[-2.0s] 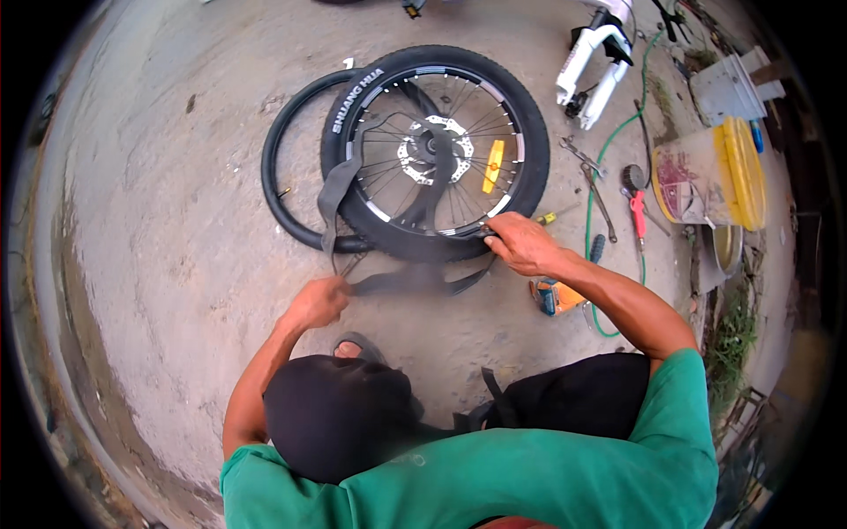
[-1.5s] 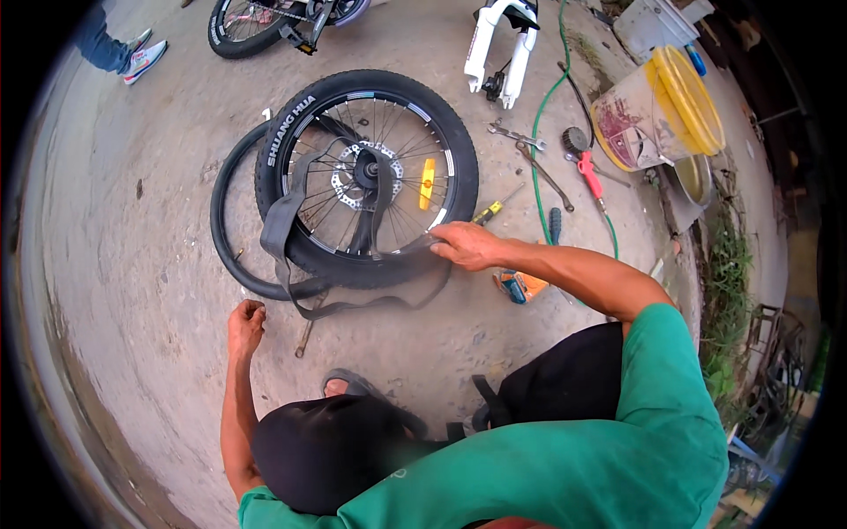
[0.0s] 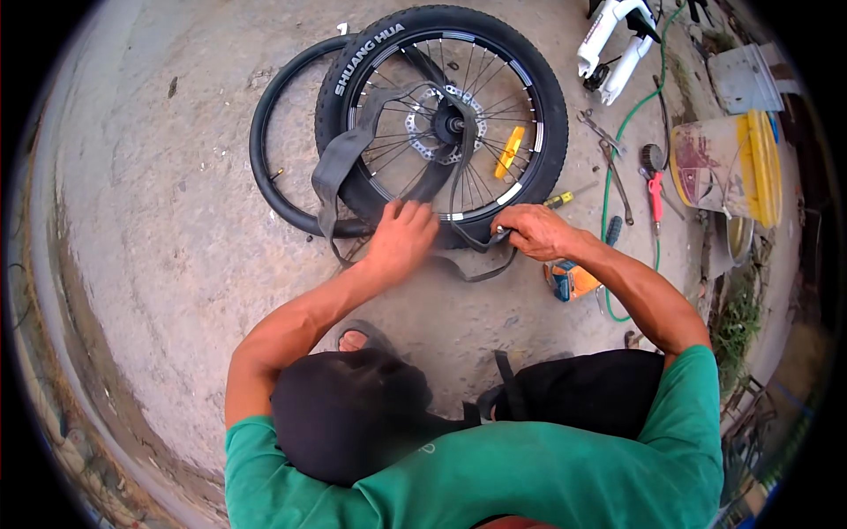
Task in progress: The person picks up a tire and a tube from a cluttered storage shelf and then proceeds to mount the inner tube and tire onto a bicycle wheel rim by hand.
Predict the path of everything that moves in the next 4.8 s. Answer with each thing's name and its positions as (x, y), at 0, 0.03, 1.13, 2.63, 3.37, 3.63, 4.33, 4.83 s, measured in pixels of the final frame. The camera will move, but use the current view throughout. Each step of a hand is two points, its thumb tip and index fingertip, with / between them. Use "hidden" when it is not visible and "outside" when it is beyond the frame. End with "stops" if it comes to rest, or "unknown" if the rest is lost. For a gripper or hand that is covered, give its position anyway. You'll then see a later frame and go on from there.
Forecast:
bicycle wheel with fat black tire: (442, 127) (442, 128) (444, 140) (451, 141) (450, 146) (444, 141) stops
flat gray inner tube: (340, 159) (341, 159) (366, 171) (408, 171) (425, 140) stops
left hand: (420, 249)/(437, 216) (420, 248)/(437, 217) (439, 255)/(436, 252) (455, 268)/(452, 253) (462, 270)/(457, 253) (438, 263)/(434, 241) (449, 265)/(444, 251) (403, 257)/(405, 241)
right hand: (513, 234)/(498, 230) (514, 234)/(498, 230) (501, 249)/(495, 234) (512, 270)/(490, 244) (510, 269)/(494, 246) (531, 246)/(525, 231) (495, 271)/(474, 244) (528, 241)/(504, 229)

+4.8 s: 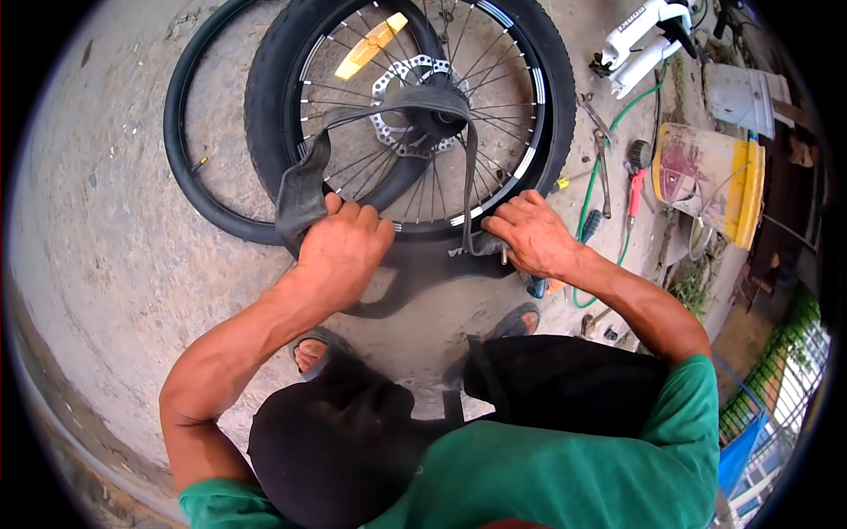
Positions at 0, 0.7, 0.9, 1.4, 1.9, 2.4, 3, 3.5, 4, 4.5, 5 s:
flat gray inner tube: (392, 104) (385, 103) (389, 101) (395, 97) (397, 111) (394, 85) (292, 115) (286, 161) (307, 152) (294, 161) (291, 162)
left hand: (366, 260)/(369, 243) (380, 270)/(379, 250) (400, 273)/(403, 239) (434, 246)/(428, 244) (434, 253)/(429, 245) (325, 95)/(337, 77) (425, 216)/(417, 204) (411, 198)/(397, 195) (450, 228)/(442, 215) (432, 219)/(417, 209) (433, 262)/(416, 246)
right hand: (513, 242)/(487, 226) (493, 256)/(467, 230) (489, 259)/(468, 231) (488, 252)/(474, 226) (492, 212)/(493, 206) (485, 210)/(493, 205) (483, 204)/(486, 197) (500, 246)/(504, 209) (475, 239)/(459, 211) (466, 205)/(474, 191) (464, 232)/(468, 215)

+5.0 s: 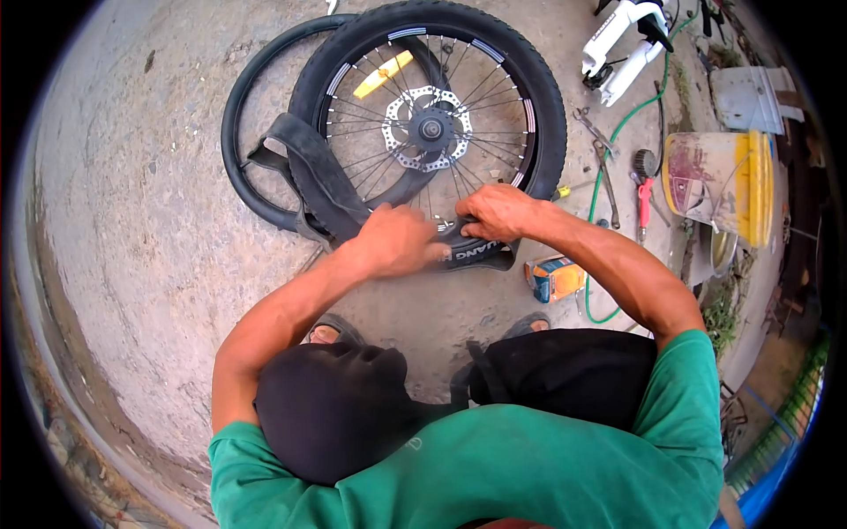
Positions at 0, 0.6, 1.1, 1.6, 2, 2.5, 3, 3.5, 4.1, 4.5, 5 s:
flat gray inner tube: (322, 167) (352, 169) (356, 179) (364, 169) (360, 172) (363, 175) (366, 178) (362, 191) (377, 207) stops
left hand: (436, 256)/(424, 244) (432, 268)/(433, 248) (429, 264)/(434, 242) (435, 223)/(437, 217) (429, 221)/(432, 216) (433, 233)/(433, 224) (454, 223)/(445, 216) (451, 221)/(451, 219) (462, 218)/(462, 217) (464, 219)/(467, 213) (459, 224)/(461, 221)
right hand: (467, 232)/(471, 219) (465, 237)/(468, 217) (468, 266)/(458, 242) (474, 261)/(469, 244) (472, 259)/(473, 248) (474, 262)/(477, 250) (486, 254)/(487, 246) (496, 240)/(496, 241) (498, 243)/(507, 261) (484, 236)/(496, 271) (496, 243)/(493, 261)

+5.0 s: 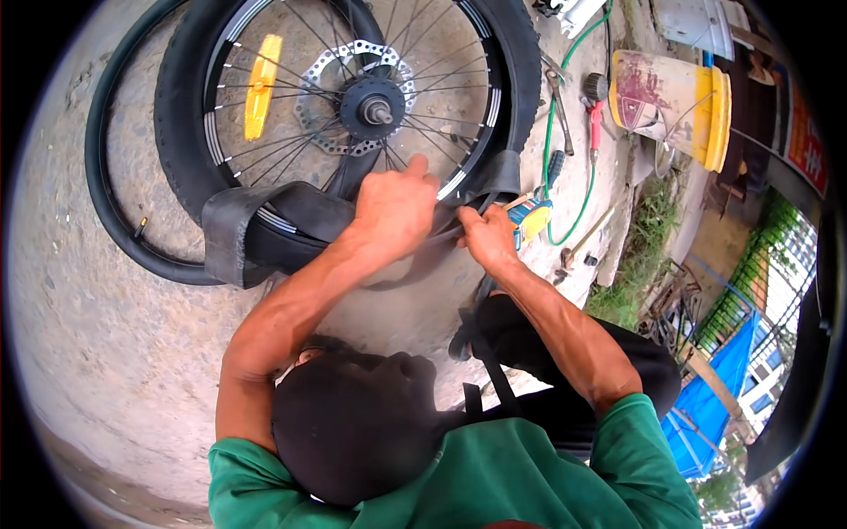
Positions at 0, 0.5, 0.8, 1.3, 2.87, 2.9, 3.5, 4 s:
bicycle wheel with fat black tire: (357, 103) (344, 105) (344, 107) (339, 106) stops
flat gray inner tube: (311, 210) (305, 211) (304, 215) (297, 219) (299, 217) (299, 216) (288, 216) (286, 218)
left hand: (421, 202)/(420, 195) (418, 195)/(413, 193) (419, 196)/(413, 196) (418, 213)/(413, 201) (444, 204)/(431, 183) (444, 205)/(430, 184) (441, 183)/(432, 174) (430, 182)/(429, 174)
right hand: (462, 208)/(460, 225) (452, 198)/(453, 209) (454, 197)/(455, 209) (459, 212)/(462, 223) (461, 199)/(469, 213) (461, 199)/(469, 213) (466, 190)/(470, 205) (459, 206)/(467, 217)

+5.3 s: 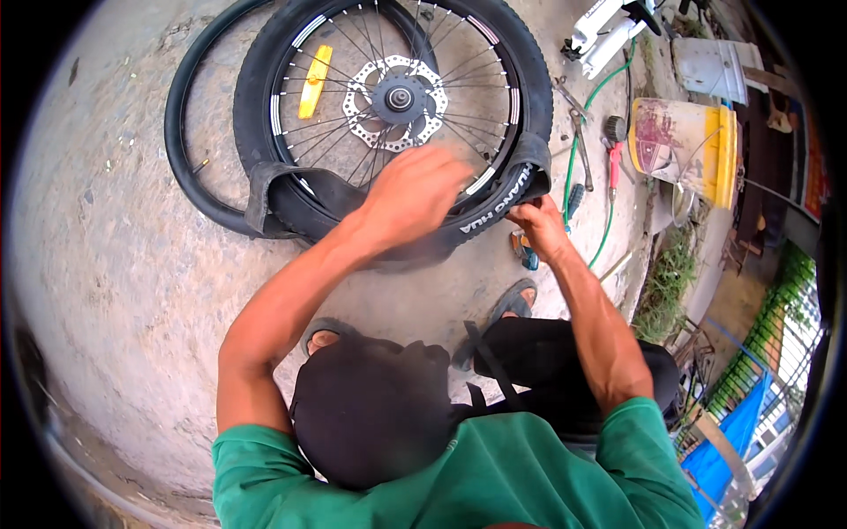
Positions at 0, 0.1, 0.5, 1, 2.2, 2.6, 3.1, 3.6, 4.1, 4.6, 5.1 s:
flat gray inner tube: (333, 190) (335, 191) (359, 215) (383, 104) (417, 25) stops
left hand: (451, 190)/(461, 180) (427, 238)/(435, 224) (407, 302)/(412, 261) (288, 194)/(276, 145) (404, 249)/(388, 220) (376, 266)/(390, 230) (370, 250)/(385, 226) (375, 260)/(395, 226) (388, 253)/(400, 227) (367, 263)/(383, 214) (363, 256)/(391, 215)
right hand: (518, 203)/(514, 185) (515, 210)/(514, 200) (536, 218)/(516, 222) (506, 140)/(488, 126) (423, 251)/(414, 218) (450, 242)/(434, 213) (454, 245)/(437, 213) (459, 249)/(453, 225) (461, 249)/(454, 220) (458, 246)/(455, 215) (463, 240)/(458, 212)

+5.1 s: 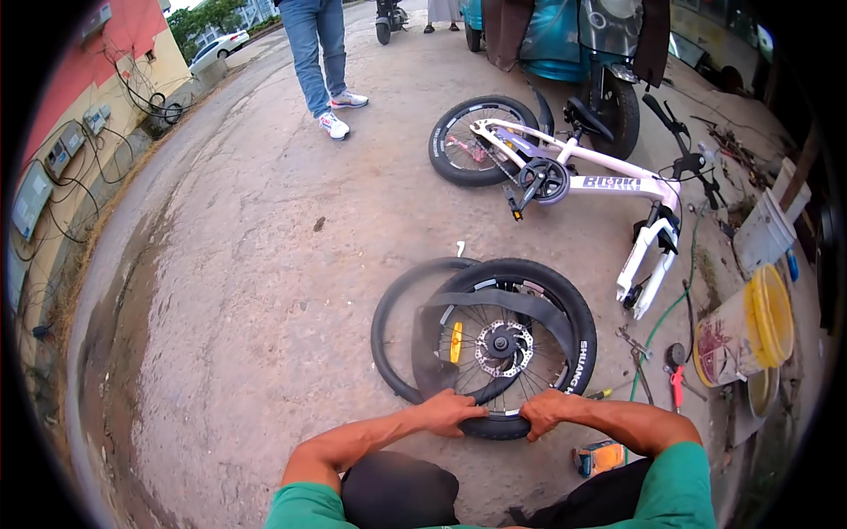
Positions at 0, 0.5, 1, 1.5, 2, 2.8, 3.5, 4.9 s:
left hand: (460, 434)/(486, 413) (459, 436)/(484, 419) (475, 445)/(487, 423) (485, 448)/(490, 427) (490, 443)/(490, 428) (477, 444)/(491, 417) (475, 441)/(481, 427) (478, 411)/(476, 389)
right hand: (530, 441)/(534, 425) (530, 442)/(532, 424) (529, 446)/(530, 433) (530, 446)/(532, 432) (516, 447)/(514, 424) (530, 444)/(524, 430) (535, 442)/(531, 429) (517, 446)/(515, 425)

